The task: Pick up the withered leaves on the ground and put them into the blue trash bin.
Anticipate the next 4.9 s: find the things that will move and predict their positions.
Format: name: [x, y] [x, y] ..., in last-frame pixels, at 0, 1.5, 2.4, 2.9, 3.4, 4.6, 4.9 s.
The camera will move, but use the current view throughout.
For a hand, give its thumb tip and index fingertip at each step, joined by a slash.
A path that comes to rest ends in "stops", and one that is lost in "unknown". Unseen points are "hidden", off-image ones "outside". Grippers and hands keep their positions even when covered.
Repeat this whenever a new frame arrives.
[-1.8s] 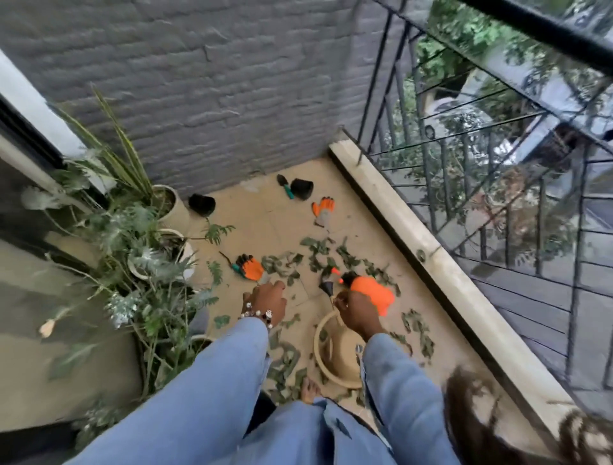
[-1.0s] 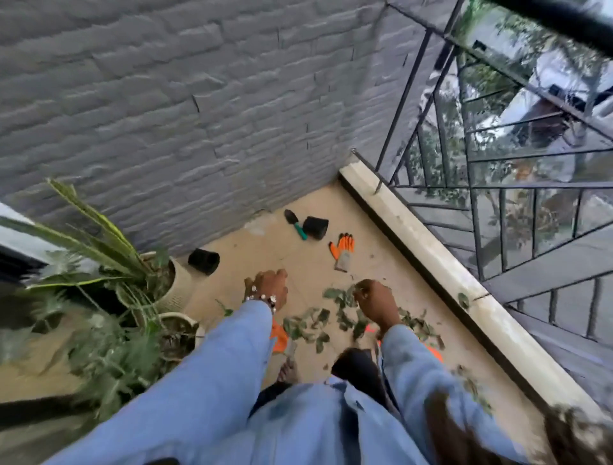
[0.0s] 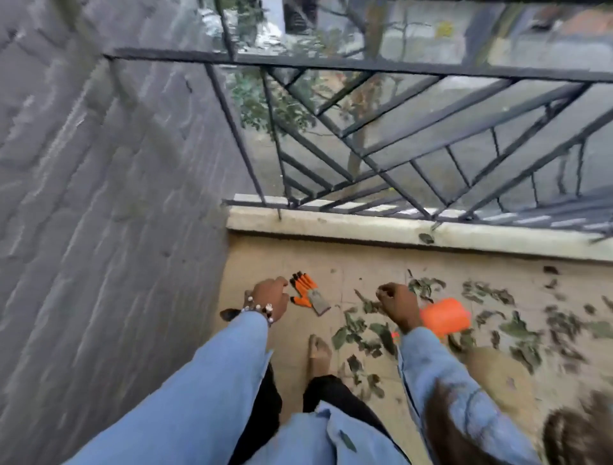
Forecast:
bunch of withered green leaves: [357, 340] [357, 340] [357, 340] [344, 333] [347, 320] [338, 316] [337, 314]
left hand: [284, 293]/[284, 282] [330, 281]/[331, 280] [340, 308]/[344, 312] [335, 312]/[337, 318] [348, 318]/[344, 327] [343, 313]/[338, 321] [342, 312]/[338, 321]
right hand: [377, 295]/[378, 295] [334, 284]/[335, 274] [345, 314]/[346, 312] [331, 345]/[334, 342] [332, 324]/[338, 323] [343, 342]/[345, 338] [335, 345]/[337, 341]

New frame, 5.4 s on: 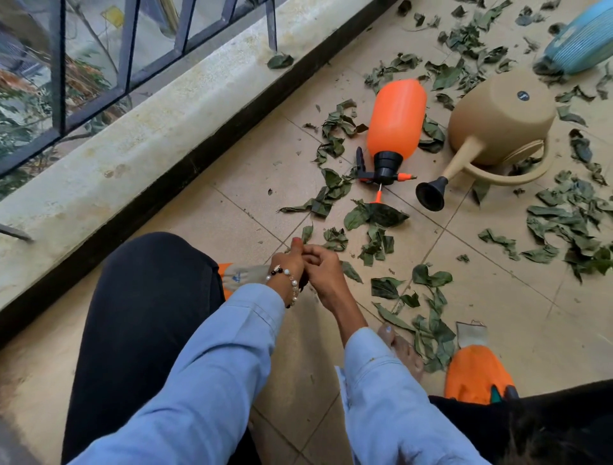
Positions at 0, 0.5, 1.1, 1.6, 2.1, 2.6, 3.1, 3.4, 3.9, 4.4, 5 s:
bunch of withered green leaves: [303, 272] [278, 266] [281, 274] [292, 277] [270, 273] [268, 275] [269, 281] [295, 270] [303, 276] [281, 281] [289, 283]
left hand: [299, 237]/[302, 262] [278, 248]/[288, 254] [275, 250]/[294, 266] [285, 242]/[298, 263] [254, 251]/[257, 269] [264, 266]/[278, 267] [258, 256]/[273, 273] [279, 254]/[298, 266] [295, 254]/[301, 263] [272, 250]/[293, 267] [284, 255]/[303, 273]
right hand: [297, 260]/[293, 248] [340, 295]/[336, 273] [325, 294]/[318, 280] [296, 271]/[286, 263] [314, 261]/[299, 236] [292, 256]/[278, 241] [304, 258]/[302, 256] [300, 258]/[295, 254] [316, 261]/[310, 256] [332, 230]/[326, 226] [348, 257]/[339, 246]

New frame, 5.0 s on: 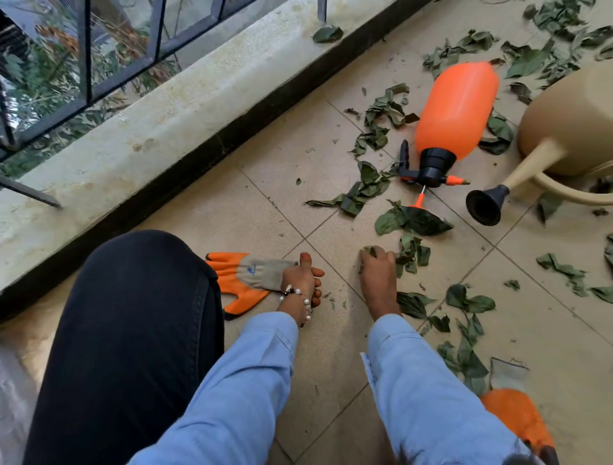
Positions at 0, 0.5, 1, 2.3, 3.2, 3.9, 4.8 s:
bunch of withered green leaves: [306, 282] [330, 293] [303, 300] [342, 320] [356, 321] [360, 328] [358, 327]
left hand: [303, 253]/[321, 275] [322, 254]/[340, 277] [307, 268]/[314, 286] [351, 290]/[355, 313] [366, 278]/[367, 306] [379, 310]/[374, 320] [377, 308]/[371, 318]
right hand: [374, 264]/[366, 250] [328, 287]/[329, 278] [364, 308]/[361, 301] [373, 311]/[369, 301] [359, 320]/[355, 308] [414, 349]/[418, 341] [423, 340]/[415, 325]

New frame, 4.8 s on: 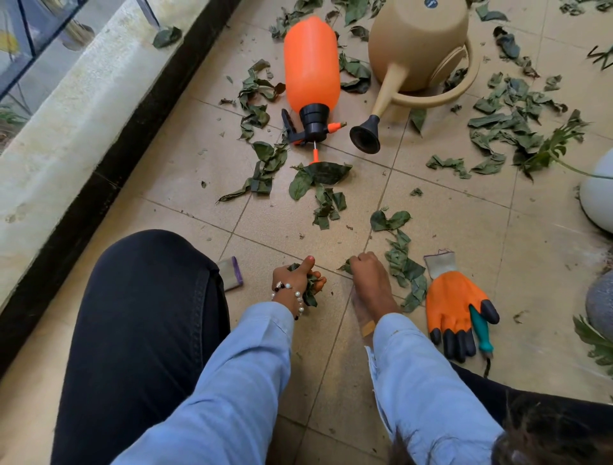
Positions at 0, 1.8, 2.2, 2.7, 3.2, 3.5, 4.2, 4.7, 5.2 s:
bunch of withered green leaves: [306, 284] [330, 283] [328, 271] [326, 279] [324, 277] [320, 277] [318, 275] [309, 276] [308, 265]
left hand: [315, 261]/[314, 272] [336, 254]/[339, 276] [323, 238]/[333, 258] [331, 257]/[330, 262] [331, 243]/[334, 258] [323, 239]/[328, 255] [325, 251]/[325, 261] [314, 250]/[315, 261] [303, 235]/[308, 249]
right hand: [365, 269]/[356, 260] [411, 273]/[413, 284] [333, 265]/[326, 259] [398, 271]/[399, 260] [376, 258]/[373, 247] [326, 267]/[314, 264] [408, 271]/[402, 269] [397, 253]/[391, 242] [332, 246]/[327, 232]

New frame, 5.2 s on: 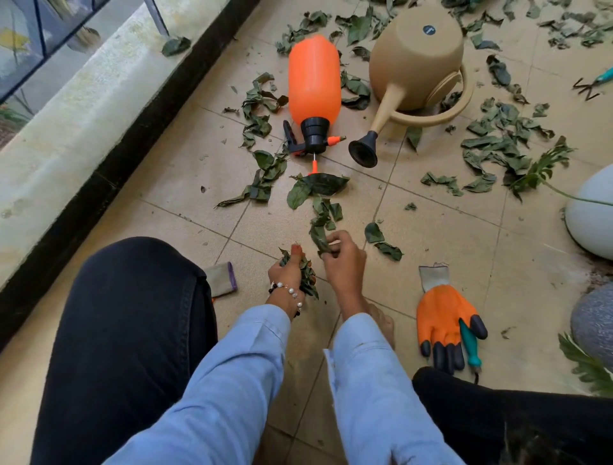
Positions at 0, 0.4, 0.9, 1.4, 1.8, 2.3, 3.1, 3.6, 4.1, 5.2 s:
bunch of withered green leaves: [303, 273] [289, 280] [287, 272] [274, 272] [258, 282] [260, 286] [284, 233] outside hidden hidden
left hand: [300, 243]/[304, 257] [285, 250]/[287, 262] [294, 259]/[293, 257] [275, 253]/[273, 257] [251, 256]/[253, 268] [253, 257]/[250, 269] [271, 212]/[277, 219] outside unknown
right hand: [327, 255]/[323, 241] [305, 279]/[281, 282] [385, 256]/[389, 249] [367, 241]/[361, 236] [302, 251]/[297, 229] [297, 287]/[291, 282] [301, 212]/[300, 201] outside unknown

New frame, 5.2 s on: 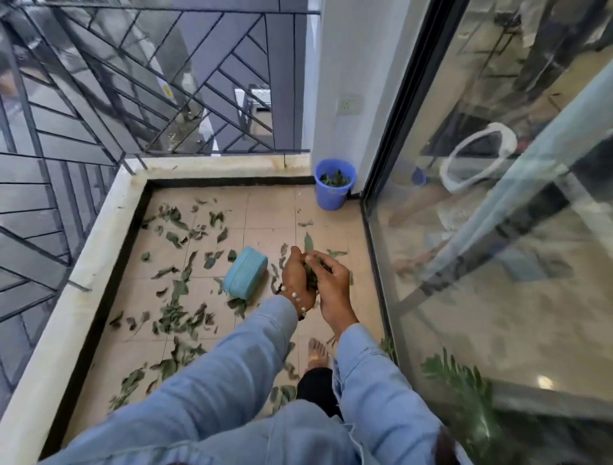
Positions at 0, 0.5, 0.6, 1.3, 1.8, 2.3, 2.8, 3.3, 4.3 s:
bunch of withered green leaves: [309, 277] [317, 171] [316, 153] [328, 120] [328, 158] [328, 152] [328, 152] hidden hidden
left hand: [298, 250]/[316, 257] [297, 148]/[321, 156] [297, 136]/[320, 144] [315, 112]/[320, 116] [322, 155]/[325, 151] [311, 140]/[311, 141] [272, 135]/[273, 137] [250, 204]/[251, 200] outside
right hand: [305, 264]/[302, 258] [312, 158]/[309, 155] [307, 144]/[307, 146] [321, 112]/[326, 122] [331, 153]/[336, 161] [329, 138]/[329, 143] [288, 115]/[289, 118] [241, 165]/[244, 163] [178, 442]/[185, 438]

